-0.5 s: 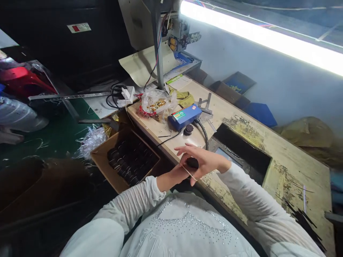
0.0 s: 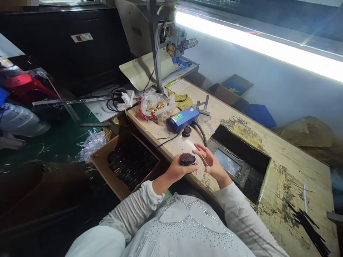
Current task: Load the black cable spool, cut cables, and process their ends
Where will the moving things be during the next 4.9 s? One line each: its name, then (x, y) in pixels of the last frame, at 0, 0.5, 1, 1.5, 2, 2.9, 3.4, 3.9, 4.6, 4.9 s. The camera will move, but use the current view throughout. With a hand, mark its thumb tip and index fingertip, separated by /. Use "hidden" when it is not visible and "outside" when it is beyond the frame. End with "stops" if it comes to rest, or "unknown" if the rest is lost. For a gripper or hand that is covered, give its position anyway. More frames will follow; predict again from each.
bundle of short black cables: (187, 161) (188, 162) (189, 162) (180, 155) (181, 152) (189, 164) (190, 165) (191, 165) (193, 166) (190, 164)
thin rubber band: (200, 161) (194, 160) (189, 159) (178, 152) (178, 150) (187, 161) (188, 162) (190, 162) (191, 162) (190, 166)
flat metal scraper strip: (208, 128) (208, 128) (208, 128) (212, 127) (217, 136) (225, 152) (232, 159) (241, 169) (214, 125) (210, 127)
left hand: (198, 169)/(196, 165) (196, 168)/(191, 164) (198, 166)/(196, 160) (184, 151)/(182, 151) (182, 145)/(180, 147) (194, 161)/(190, 160) (195, 162)/(192, 161) (198, 162)/(194, 161) (201, 164)/(198, 162) (204, 170)/(198, 158)
right hand: (207, 172)/(196, 146) (189, 175)/(182, 173) (194, 158)/(198, 160) (213, 132)/(215, 131) unknown

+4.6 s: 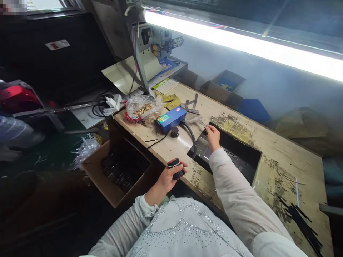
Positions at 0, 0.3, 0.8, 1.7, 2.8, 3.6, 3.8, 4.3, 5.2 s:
bundle of short black cables: (176, 168) (173, 167) (184, 172) (192, 166) (213, 160) (207, 159) (206, 159) (202, 160) (218, 155)
thin rubber band: (174, 165) (173, 169) (180, 173) hidden (217, 166) (210, 166) (209, 166) (207, 167) hidden
left hand: (183, 166)/(182, 164) (185, 172)/(182, 160) (192, 185)/(191, 163) (205, 168)/(200, 156) (201, 166)/(196, 150) (203, 162)/(200, 149) (202, 162)/(198, 148) (200, 161)/(195, 146) (184, 157)/(183, 150)
right hand: (208, 128)/(206, 125) (197, 133)/(199, 127) (179, 185)/(177, 173) (200, 161)/(196, 162) (218, 156)/(216, 162) (211, 155)/(208, 160) (210, 155)/(206, 160) (208, 156)/(204, 160) (218, 153)/(219, 154)

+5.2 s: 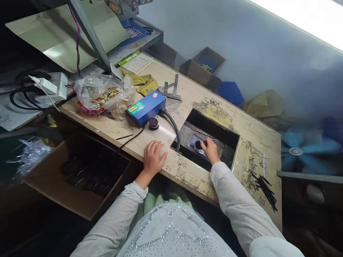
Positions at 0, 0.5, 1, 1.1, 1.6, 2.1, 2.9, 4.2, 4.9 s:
bundle of short black cables: (201, 144) (196, 143) (196, 142) (197, 142) (232, 153) (199, 155) (208, 150) (213, 145) (235, 149)
left hand: (166, 153)/(164, 146) (165, 153)/(164, 146) (164, 153)/(164, 146) (164, 153)/(164, 146) (165, 151)/(164, 145) (202, 167)/(196, 154) (190, 163)/(182, 147) (169, 154)/(166, 145) (169, 153)/(165, 143)
right hand: (201, 142)/(202, 142) (195, 141)/(198, 140) (195, 140)/(197, 139) (195, 140)/(197, 139) (234, 146)/(235, 150) (207, 152)/(203, 151) (212, 149)/(211, 149) (213, 142)/(214, 142) (239, 146)/(240, 149)

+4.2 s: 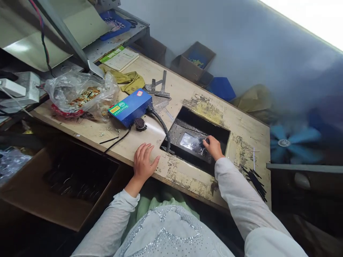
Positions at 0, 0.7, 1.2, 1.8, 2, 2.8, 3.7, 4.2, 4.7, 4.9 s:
bundle of short black cables: (204, 143) (226, 145) (224, 150) (169, 163) (168, 170) (173, 172) (171, 168) (166, 176) (162, 182) (160, 179)
left hand: (158, 156)/(154, 146) (157, 155)/(153, 145) (158, 156)/(154, 146) (183, 168)/(179, 152) (182, 175)/(176, 159) (182, 178)/(178, 164) (178, 175)/(173, 160) (167, 172)/(175, 168) (167, 176)/(173, 170) (162, 173)/(170, 169)
right hand: (204, 140)/(205, 139) (229, 143)/(230, 145) (226, 144)/(228, 146) (179, 167)/(177, 158) (178, 173)/(171, 162) (177, 176)/(167, 168) (175, 175)/(164, 168) (171, 162)/(167, 163) (160, 172)/(166, 174) (160, 169)/(164, 171)

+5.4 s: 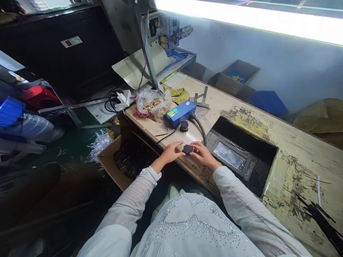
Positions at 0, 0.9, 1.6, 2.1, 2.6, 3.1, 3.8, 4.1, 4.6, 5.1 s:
left hand: (184, 154)/(184, 142) (188, 154)/(189, 149) (187, 151)/(187, 147) (188, 152)/(187, 147) (189, 151)/(187, 146) (188, 152)/(187, 147) (189, 147)/(186, 147) (188, 147)/(187, 149) (191, 153)/(189, 152) (195, 160)/(195, 151)
right hand: (191, 153)/(188, 147) (189, 154)/(187, 146) (191, 151)/(189, 143) (190, 153)/(189, 144) (190, 154)/(189, 143) (189, 155)/(188, 145) (193, 155)/(193, 147) (192, 159)/(190, 155) (193, 158)/(193, 152) (187, 163)/(183, 155)

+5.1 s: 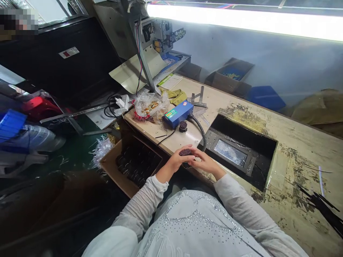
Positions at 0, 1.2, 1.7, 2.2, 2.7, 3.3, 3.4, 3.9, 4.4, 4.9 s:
bundle of short black cables: (186, 154) (186, 151) (184, 153) (187, 151) (188, 151) (191, 147) (193, 148) (188, 156) (189, 155) (186, 152)
left hand: (195, 158)/(195, 150) (192, 156)/(191, 144) (185, 157)/(185, 151) (190, 161)/(187, 143) (194, 157)/(192, 147) (199, 151)/(193, 143) (198, 154)/(197, 146) (196, 160)/(198, 147) (197, 158)/(198, 147) (191, 161)/(190, 146)
right hand: (188, 162)/(184, 154) (197, 158)/(195, 155) (188, 157)/(185, 150) (194, 153)/(193, 144) (197, 151)/(196, 146) (189, 155)/(190, 148) (191, 156)/(188, 151) (187, 168)/(182, 158) (189, 167)/(185, 162) (195, 158)/(193, 153)

